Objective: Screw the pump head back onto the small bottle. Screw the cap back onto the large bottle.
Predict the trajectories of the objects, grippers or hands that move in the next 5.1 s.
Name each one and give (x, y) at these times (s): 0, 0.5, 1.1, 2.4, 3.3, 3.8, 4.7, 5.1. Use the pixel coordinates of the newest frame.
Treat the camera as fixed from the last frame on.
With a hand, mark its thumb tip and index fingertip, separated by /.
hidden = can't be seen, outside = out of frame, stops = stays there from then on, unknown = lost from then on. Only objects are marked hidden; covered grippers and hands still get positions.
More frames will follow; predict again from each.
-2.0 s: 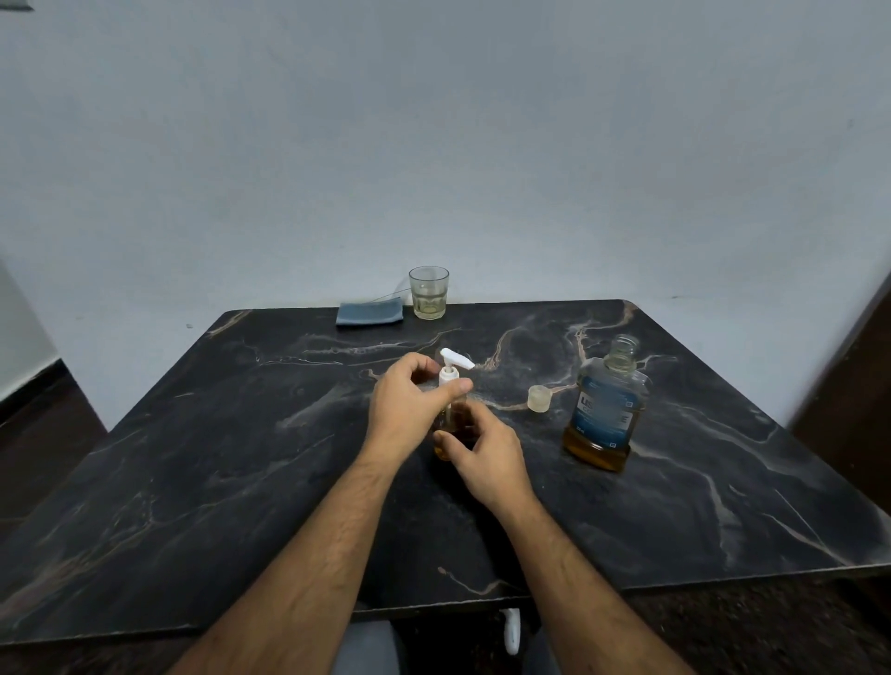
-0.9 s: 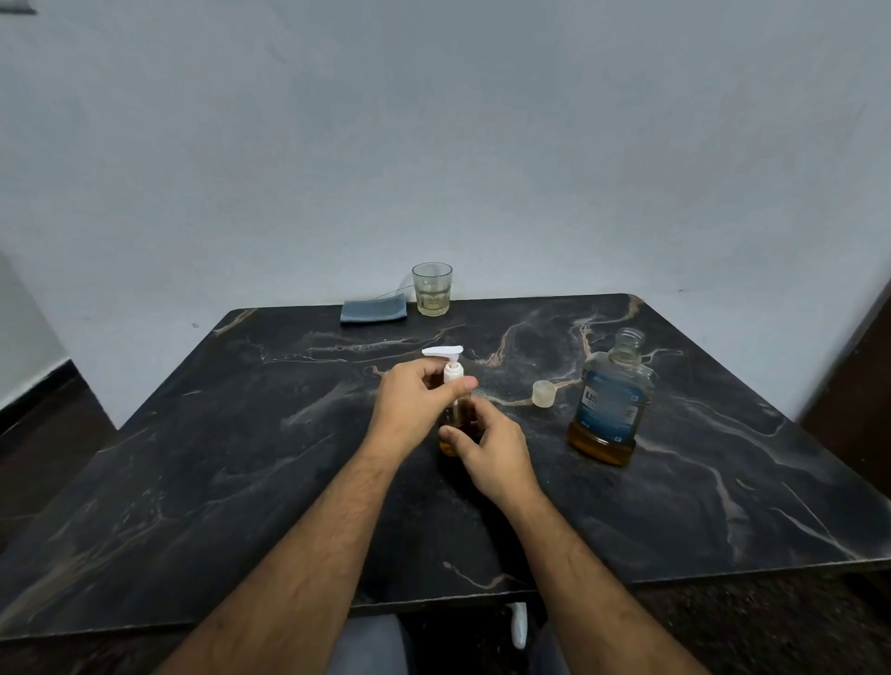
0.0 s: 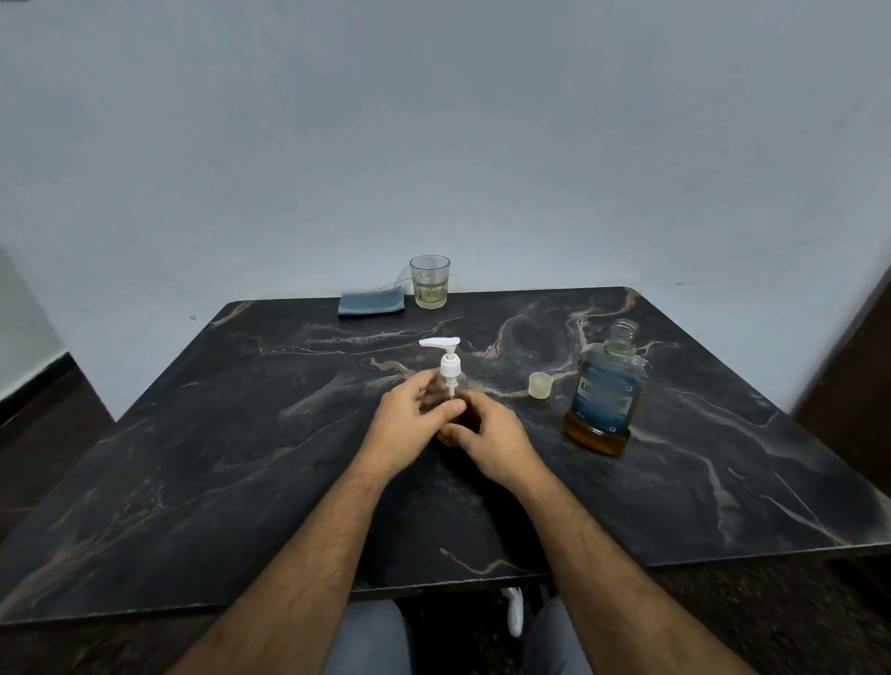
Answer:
small clear dispenser bottle: (451, 408) (472, 398) stops
large Listerine bottle: (606, 392) (606, 392) (607, 390) (609, 390) (591, 393) (580, 391) stops
translucent bottle cap: (540, 385) (540, 385) (540, 385) (609, 301) (605, 308) (594, 323) (595, 329) (596, 330)
left hand: (461, 410)/(457, 375) (449, 412)/(443, 397) (540, 383)/(538, 355) (616, 293)/(603, 285) (621, 321)/(613, 301) (599, 333)/(606, 301) (600, 318)/(617, 308) (615, 328)/(596, 294)
right hand: (444, 430)/(445, 396) (545, 423)/(551, 422) (579, 410)/(616, 377) (596, 396)/(607, 375) (578, 399)/(586, 373) (568, 397)/(574, 376) stops

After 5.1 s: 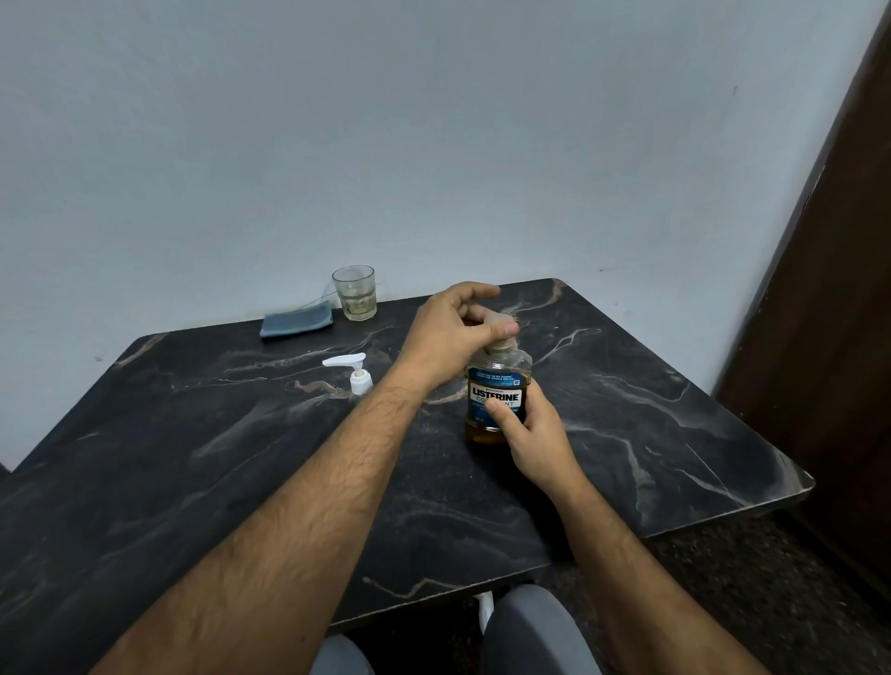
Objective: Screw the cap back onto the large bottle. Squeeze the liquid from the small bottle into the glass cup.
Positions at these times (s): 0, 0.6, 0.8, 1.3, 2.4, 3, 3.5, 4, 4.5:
large Listerine bottle: (497, 394) (497, 394) (497, 394) (497, 394) (494, 395) (569, 378) (576, 380) stops
translucent bottle cap: (501, 330) (499, 327) (497, 330) (498, 329) (498, 333) (577, 319) (585, 317) stops
left hand: (517, 326)/(499, 293) (529, 324)/(492, 323) (514, 334)/(504, 320) (529, 322)/(486, 321) (494, 316)/(475, 313) (544, 351)/(554, 365) (534, 379)/(529, 372) (409, 452)/(427, 459) (290, 337)/(313, 348)
right hand: (489, 399)/(496, 373) (488, 402)/(492, 378) (491, 403)/(491, 379) (489, 403)/(491, 379) (485, 414)/(493, 383) (571, 403)/(581, 382) (578, 405)/(604, 382) (449, 413)/(457, 399) (396, 336)/(406, 327)

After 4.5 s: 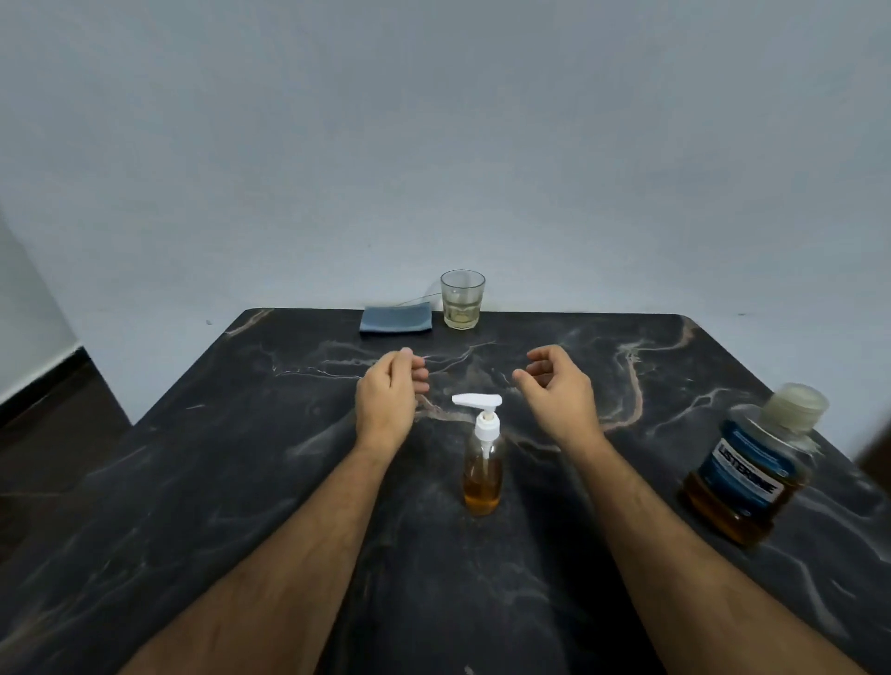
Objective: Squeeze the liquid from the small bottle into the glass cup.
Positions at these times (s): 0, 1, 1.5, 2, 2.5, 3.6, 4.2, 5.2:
white pump head: (487, 413) (487, 413) (487, 413) (502, 415) (580, 437) (565, 453) (568, 448) (577, 438)
small clear dispenser bottle: (483, 476) (483, 476) (483, 476) (492, 482) (581, 540) (587, 561) (590, 553) (593, 544)
clear glass cup: (462, 299) (448, 295) (402, 388) (404, 437) (445, 443) (485, 450) (488, 454) (490, 455)
left hand: (404, 350)/(425, 365) (469, 305)/(430, 284) (434, 394)/(382, 360) (438, 452)/(378, 399) (477, 471)/(422, 399) (515, 483)/(466, 395) (518, 490)/(469, 401) (525, 492)/(472, 400)
right hand: (516, 368)/(527, 358) (479, 323)/(459, 291) (529, 366)/(495, 377) (471, 469)/(486, 404) (542, 485)/(593, 378) (532, 483)/(547, 412) (535, 481)/(549, 397) (541, 476)/(570, 385)

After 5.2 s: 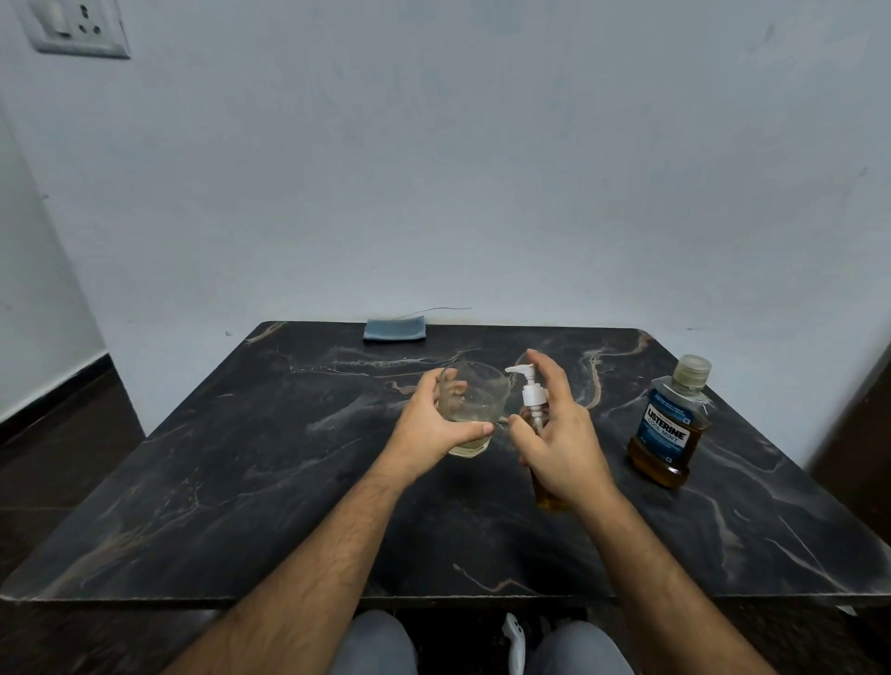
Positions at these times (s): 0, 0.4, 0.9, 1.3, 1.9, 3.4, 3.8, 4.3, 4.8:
white pump head: (530, 381) (555, 364) (542, 381) (538, 383) (538, 335) (502, 279) stops
small clear dispenser bottle: (544, 459) (539, 429) (530, 437) (528, 437) (527, 387) (497, 313) stops
clear glass cup: (472, 406) (449, 401) (437, 402) (435, 404) (437, 371) (452, 309) stops
left hand: (498, 431)/(459, 372) (473, 418)/(432, 371) (461, 417)/(418, 374) (457, 418)/(417, 378) (459, 383)/(419, 349) (472, 320)/(432, 299) (459, 326)/(437, 305) (459, 331)/(433, 310) (489, 387)/(481, 370)
right hand: (508, 415)/(527, 348) (527, 410)/(546, 347) (511, 422)/(534, 366) (508, 435)/(529, 383) (510, 391)/(531, 366) (481, 314)/(504, 308) (481, 316)/(501, 309) (490, 329)/(526, 314) (517, 388)/(530, 380)

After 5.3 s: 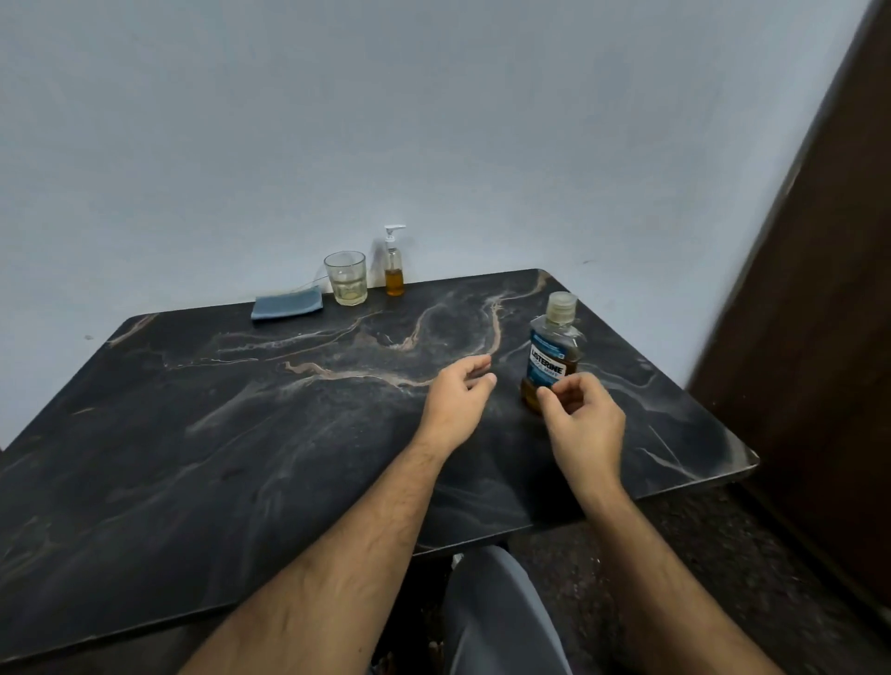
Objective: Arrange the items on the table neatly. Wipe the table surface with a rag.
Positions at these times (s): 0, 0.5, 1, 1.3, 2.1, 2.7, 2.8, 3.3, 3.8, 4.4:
large Listerine bottle: (550, 362) (550, 364) (514, 336) (469, 290) (441, 259) stops
translucent bottle cap: (561, 308) (559, 307) (519, 282) (473, 242) (440, 220) stops
folded blue rag: (287, 303) (287, 303) (287, 303) (287, 303) (287, 303) (287, 303) (287, 303) (287, 303) (282, 306) (337, 318)
left hand: (492, 376)/(488, 355) (528, 376)/(529, 343) (495, 349)/(490, 331) (450, 300)/(445, 287) (428, 269)/(422, 261) (372, 301)/(368, 290) (336, 306)/(332, 300) (247, 301)/(240, 303) (250, 300)/(252, 314) (313, 336)/(315, 333)
right hand: (542, 390)/(552, 394) (552, 381)/(567, 366) (525, 351)/(524, 326) (478, 302)/(478, 281) (450, 266)/(450, 251) (425, 286)/(423, 285) (396, 294)/(395, 297) (320, 297)/(325, 308) (310, 303)/(305, 304) (369, 306)/(366, 306)

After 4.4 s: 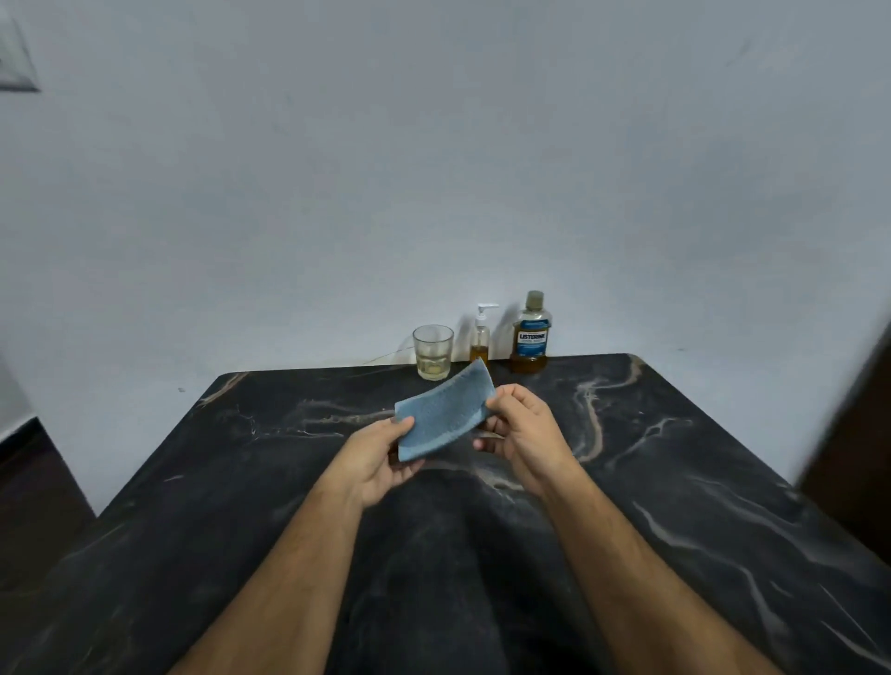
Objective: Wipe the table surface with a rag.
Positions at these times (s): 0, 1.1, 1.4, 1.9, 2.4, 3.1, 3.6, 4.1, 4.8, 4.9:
folded blue rag: (444, 411) (481, 604) (445, 658) outside (341, 547) (362, 511) (445, 524) (461, 649) (564, 601) (580, 571)
left hand: (415, 425)/(416, 422) (287, 551)/(291, 548) (252, 554)/(258, 552) (268, 557)/(240, 533) (240, 555)/(219, 530) (247, 559)/(223, 525) (249, 559)/(222, 526) (251, 559)/(222, 528) (324, 535)/(309, 508) (325, 527)/(310, 500)
right hand: (485, 404)/(484, 405) (514, 662)/(479, 601) outside/(452, 669) outside/(367, 658) (301, 594)/(326, 530) (339, 533)/(349, 493) (405, 549)/(426, 504) outside/(440, 609) (532, 652)/(538, 567) (549, 611)/(557, 543)

